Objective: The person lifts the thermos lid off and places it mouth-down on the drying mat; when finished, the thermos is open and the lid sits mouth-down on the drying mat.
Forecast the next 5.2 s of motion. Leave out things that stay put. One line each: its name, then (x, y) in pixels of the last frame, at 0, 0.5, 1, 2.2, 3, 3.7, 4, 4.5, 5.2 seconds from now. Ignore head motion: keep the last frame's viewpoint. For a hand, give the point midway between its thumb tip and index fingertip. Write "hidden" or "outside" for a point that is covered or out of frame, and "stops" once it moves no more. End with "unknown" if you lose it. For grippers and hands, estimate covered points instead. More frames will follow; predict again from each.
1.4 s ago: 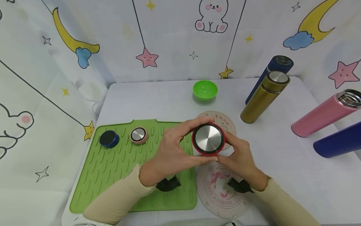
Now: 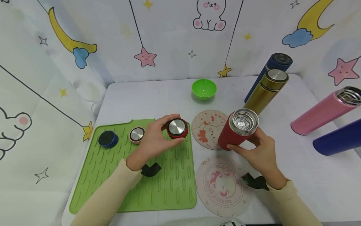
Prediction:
red thermos body: (236, 131) (262, 124) (281, 117) (287, 99) (288, 92) stops
red lid with steel top: (177, 128) (174, 132) (173, 134) (170, 136) (168, 135) stops
gold thermos body: (259, 100) (259, 100) (259, 100) (259, 100) (259, 100) (259, 100) (259, 100) (258, 101) (253, 111)
gold lid with steel top: (275, 78) (275, 78) (275, 78) (275, 78) (275, 78) (275, 78) (275, 78) (275, 79) (271, 89)
left hand: (183, 128) (179, 132) (177, 134) (175, 136) (174, 135) (174, 133) (176, 138) (183, 150) (191, 148)
right hand: (237, 135) (263, 128) (281, 118) (290, 98) (292, 92) (286, 111) (272, 107) (259, 98) (253, 107)

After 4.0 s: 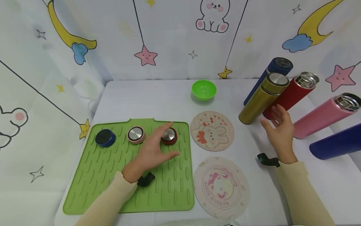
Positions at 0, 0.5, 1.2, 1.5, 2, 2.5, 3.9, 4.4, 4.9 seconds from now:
gold thermos body: (259, 103) (258, 104) (253, 113) (237, 126) (216, 152) (217, 147) (214, 161) (219, 144) (217, 151)
gold lid with steel top: (276, 82) (276, 83) (272, 93) (253, 109) (213, 152) (207, 156) (208, 173) (206, 157) (210, 161)
left hand: (176, 138) (183, 150) (192, 149) (200, 140) (216, 153) (215, 156) (216, 172) (214, 155) (217, 162)
right hand: (271, 110) (259, 100) (253, 109) (236, 127) (210, 155) (212, 147) (210, 155) (216, 141) (212, 150)

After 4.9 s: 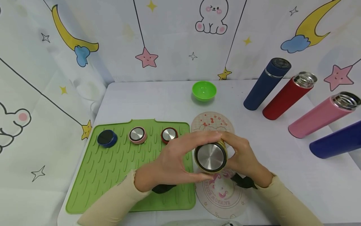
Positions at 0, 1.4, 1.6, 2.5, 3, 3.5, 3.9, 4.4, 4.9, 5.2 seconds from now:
gold thermos body: (217, 149) (218, 144) (218, 145) (242, 132) (267, 125) (284, 119) (289, 119) (293, 119) (297, 120) (297, 120)
gold lid with steel top: (210, 157) (208, 149) (208, 150) (191, 145) (169, 149) (134, 157) (118, 163) (112, 163) stops
left hand: (217, 159) (217, 149) (217, 150) (198, 146) (175, 150) (138, 155) (122, 159) (116, 160) stops
right hand: (212, 149) (215, 142) (214, 143) (236, 136) (262, 126) (278, 120) (286, 119) (291, 118) (295, 119) (295, 119)

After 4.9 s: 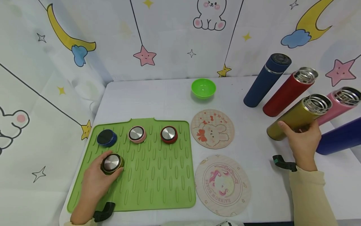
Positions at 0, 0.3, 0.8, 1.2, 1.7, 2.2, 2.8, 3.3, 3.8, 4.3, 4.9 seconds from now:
matte navy thermos body: (262, 86) (262, 86) (262, 86) (262, 86) (262, 86) (262, 86) (263, 85) (263, 86) (251, 98) (228, 125) (210, 153)
navy lid with black printed top: (279, 63) (279, 63) (279, 63) (279, 63) (279, 63) (279, 63) (279, 63) (278, 63) (262, 75) (236, 105) (197, 164)
left hand: (117, 160) (117, 160) (116, 159) (128, 156) (164, 160) (172, 162) (170, 162) (167, 162) (168, 156) (183, 147) (204, 160)
right hand: (296, 116) (296, 116) (301, 124) (294, 138) (265, 115) (262, 96) (266, 83) (266, 82) (250, 95) (227, 124) (204, 153)

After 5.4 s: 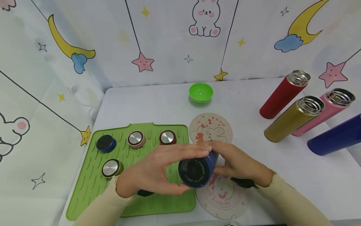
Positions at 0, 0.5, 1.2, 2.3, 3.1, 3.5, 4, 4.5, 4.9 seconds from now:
matte navy thermos body: (209, 161) (210, 149) (211, 171) (208, 159) (209, 162) (208, 153) (207, 155) (224, 135) (238, 120)
navy lid with black printed top: (195, 172) (193, 159) (201, 185) (198, 168) (198, 172) (196, 160) (184, 162) (173, 167) (169, 169)
left hand: (201, 171) (201, 159) (207, 184) (204, 169) (205, 174) (203, 161) (192, 162) (177, 167) (174, 170)
right hand: (203, 160) (207, 148) (203, 167) (203, 161) (203, 165) (205, 154) (205, 154) (223, 139) (236, 122)

